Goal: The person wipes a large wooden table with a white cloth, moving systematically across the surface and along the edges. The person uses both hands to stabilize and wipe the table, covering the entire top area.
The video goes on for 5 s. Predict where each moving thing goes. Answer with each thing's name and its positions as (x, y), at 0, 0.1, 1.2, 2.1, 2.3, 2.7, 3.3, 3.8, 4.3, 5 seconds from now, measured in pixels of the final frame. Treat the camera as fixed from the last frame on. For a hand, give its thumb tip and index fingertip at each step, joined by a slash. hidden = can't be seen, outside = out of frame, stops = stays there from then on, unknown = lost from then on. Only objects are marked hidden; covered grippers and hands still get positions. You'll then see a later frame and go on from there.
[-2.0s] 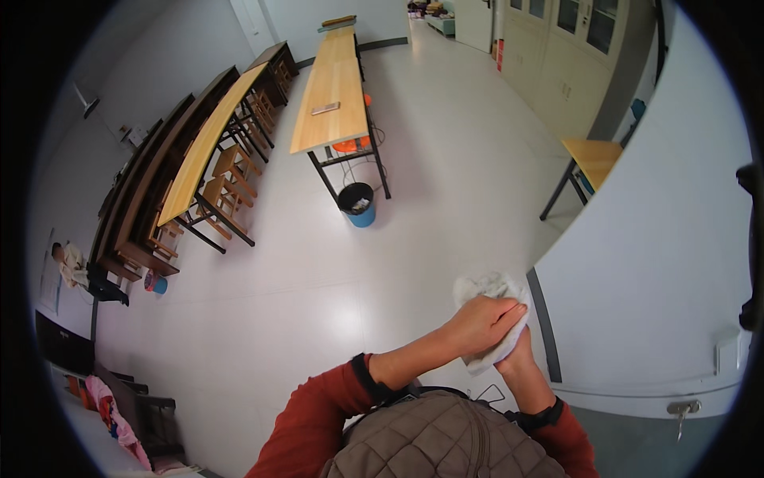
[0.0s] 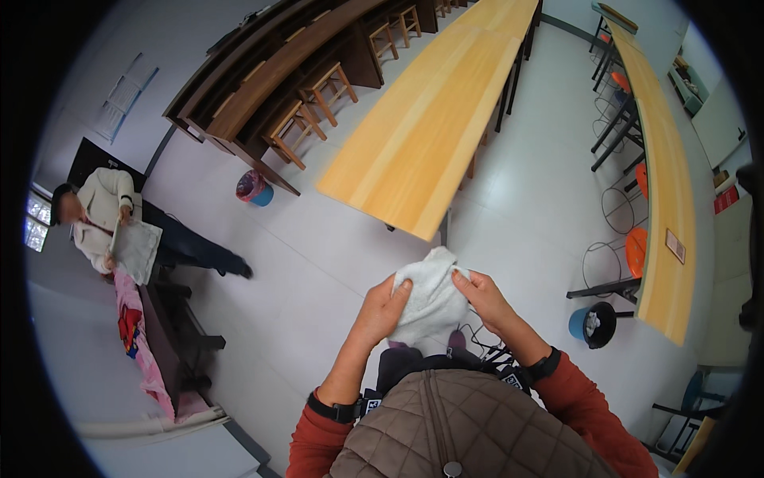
white cloth: (430, 301) (424, 292) (284, 146) (238, 135) (244, 137) (242, 134) (240, 117) (237, 124) (240, 127) (243, 127)
left hand: (416, 288)/(423, 282) (398, 269)/(407, 264) (269, 131)/(280, 129) (225, 147)/(226, 145) (226, 142)/(230, 144) (225, 135)/(229, 137) (224, 137)/(225, 139) (235, 150)/(227, 152) (250, 131)/(240, 135) (228, 156)/(230, 163)
right hand: (453, 285)/(443, 285) (444, 267)/(432, 272) (304, 149)/(308, 153) (247, 115)/(252, 114) (263, 117)/(270, 118) (252, 127)/(257, 134) (255, 99)/(258, 104) (245, 116)/(239, 118) (256, 131)/(246, 131) (248, 139)/(237, 140)

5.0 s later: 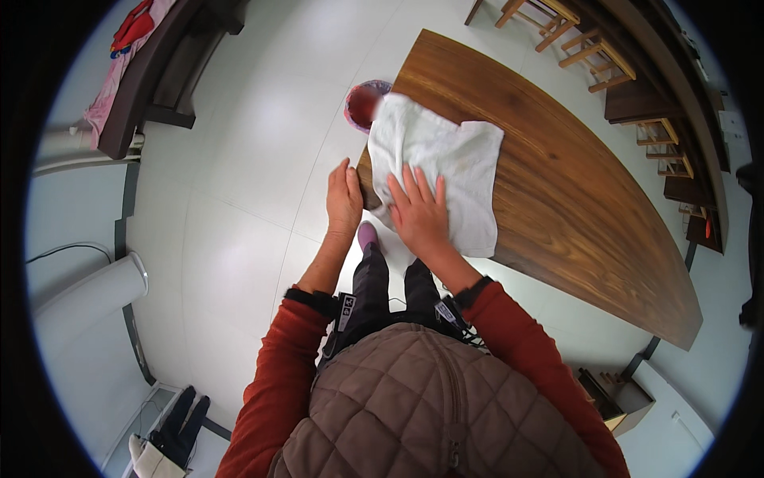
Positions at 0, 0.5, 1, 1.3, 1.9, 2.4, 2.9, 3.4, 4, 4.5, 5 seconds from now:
white cloth: (437, 171) (412, 162) (473, 192) (425, 161) (528, 216) (538, 240) (512, 225) (546, 229) (579, 259) (549, 249) (554, 240)
left hand: (348, 168)/(345, 157) (346, 171)/(359, 167) (354, 162)/(364, 161) (350, 163)/(357, 162) (357, 159)/(361, 155) (375, 167)/(369, 142) (365, 160)/(364, 142) (450, 202)/(456, 191) (461, 201)/(463, 195) stops
right hand: (396, 206)/(394, 176) (362, 190)/(362, 166) (446, 214)/(460, 180) (372, 169)/(388, 140) (502, 201)/(516, 189) (514, 247)/(531, 234) (483, 252)/(497, 229) (508, 224)/(531, 208) (561, 241)/(584, 238) (533, 263)/(549, 247) (530, 243)/(547, 229)

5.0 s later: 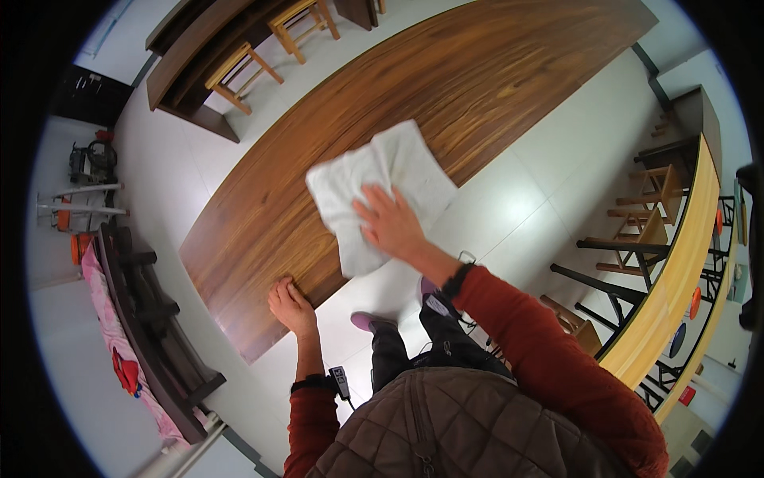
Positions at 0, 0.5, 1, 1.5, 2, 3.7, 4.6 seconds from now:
white cloth: (380, 194) (456, 124) (424, 179) (402, 175) (469, 107) (518, 105) (547, 76)
left hand: (290, 283)/(289, 278) (293, 286)/(290, 282) (298, 286)/(294, 282) (298, 285)/(294, 282) (377, 213)/(375, 209) (363, 212)/(359, 210) (361, 221)/(358, 220)
right hand: (367, 226)/(360, 201) (425, 148)/(428, 119) (418, 198)/(413, 170) (397, 204)/(387, 176) (448, 121)/(443, 101) (515, 115)/(519, 93) (533, 76)/(539, 61)

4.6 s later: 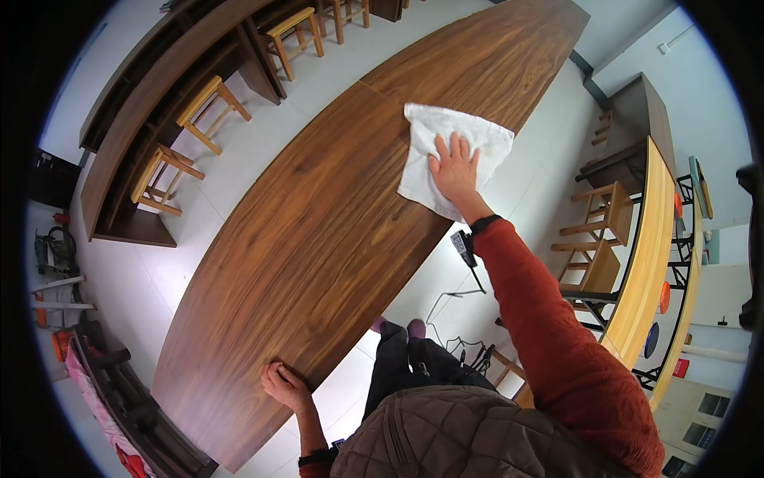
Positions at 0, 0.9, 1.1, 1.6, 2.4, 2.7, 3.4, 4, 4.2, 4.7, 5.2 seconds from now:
white cloth: (451, 155) (431, 168) (455, 165) (436, 151) (454, 143) (470, 140) (469, 141) (477, 132) (507, 100) (494, 112) (493, 87)
left hand: (280, 367)/(279, 365) (361, 274)/(359, 267) (365, 264)/(358, 256) (359, 267)/(350, 261) (362, 274)/(353, 267) (364, 278)/(353, 273) (363, 283)/(353, 279) (445, 180)/(441, 175) (446, 174)/(438, 167) (440, 175)/(431, 170) (438, 179)/(427, 173)
right hand: (434, 161)/(441, 138) (415, 187)/(412, 162) (451, 177)/(453, 152) (416, 176)/(411, 150) (432, 168)/(427, 139) (467, 142)/(465, 117) (460, 149)/(454, 125) (470, 145)/(467, 119) (495, 103)/(499, 86) (489, 126)/(483, 105) (469, 90)/(469, 72)

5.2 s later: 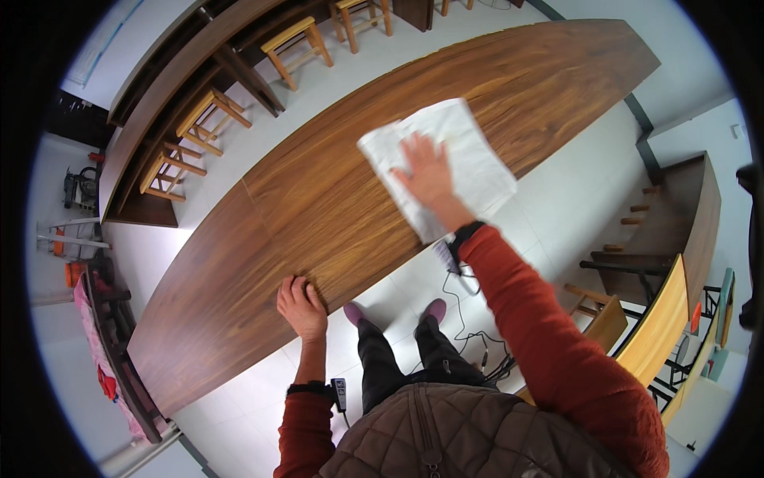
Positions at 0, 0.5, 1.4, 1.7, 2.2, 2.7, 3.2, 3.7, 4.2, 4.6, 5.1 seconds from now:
white cloth: (437, 166) (500, 149) (513, 131) (501, 157) (517, 129) (557, 120) (549, 123) (536, 129) (560, 102) (550, 122) (559, 107)
left hand: (309, 287)/(300, 278) (307, 287)/(297, 279) (301, 299)/(293, 292) (299, 303)/(291, 295) (383, 242)/(383, 239) (438, 206)/(437, 206) (454, 184)/(446, 176) (451, 181)/(433, 162) (455, 183)/(435, 164) (448, 184)/(430, 165) unknown
right hand: (397, 171)/(408, 142) (476, 144)/(487, 123) (484, 131)/(496, 110) (497, 172)/(498, 146) (494, 138)/(499, 115) (540, 120)/(549, 104) (543, 132)/(549, 114) (520, 146)/(520, 121) (532, 95)/(541, 79) (545, 131)/(541, 116) (538, 113)/(536, 95)

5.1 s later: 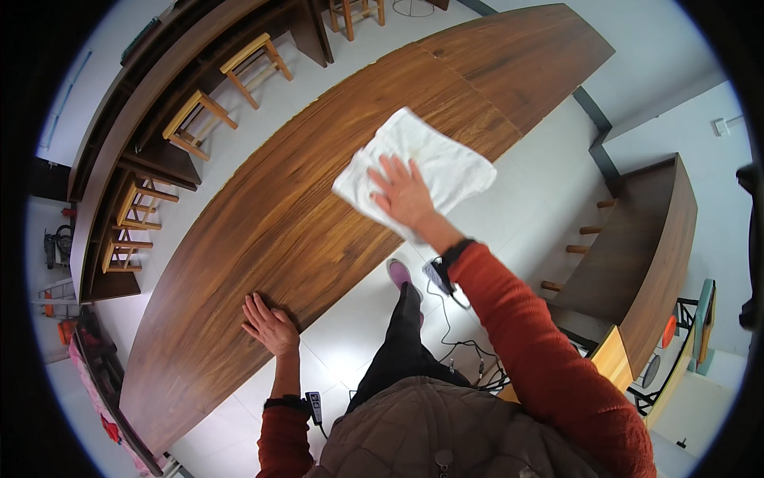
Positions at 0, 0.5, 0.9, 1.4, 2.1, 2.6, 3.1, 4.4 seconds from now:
white cloth: (412, 174) (469, 141) (445, 172) (451, 153) (481, 130) (487, 106) (501, 108) (502, 111)
right hand: (377, 195)/(376, 169) (438, 137)/(447, 115) (435, 191)/(429, 165) (437, 172)/(432, 148) (473, 143)/(465, 124) (446, 105)/(453, 82) (486, 115)/(489, 97) (500, 119)/(497, 102)

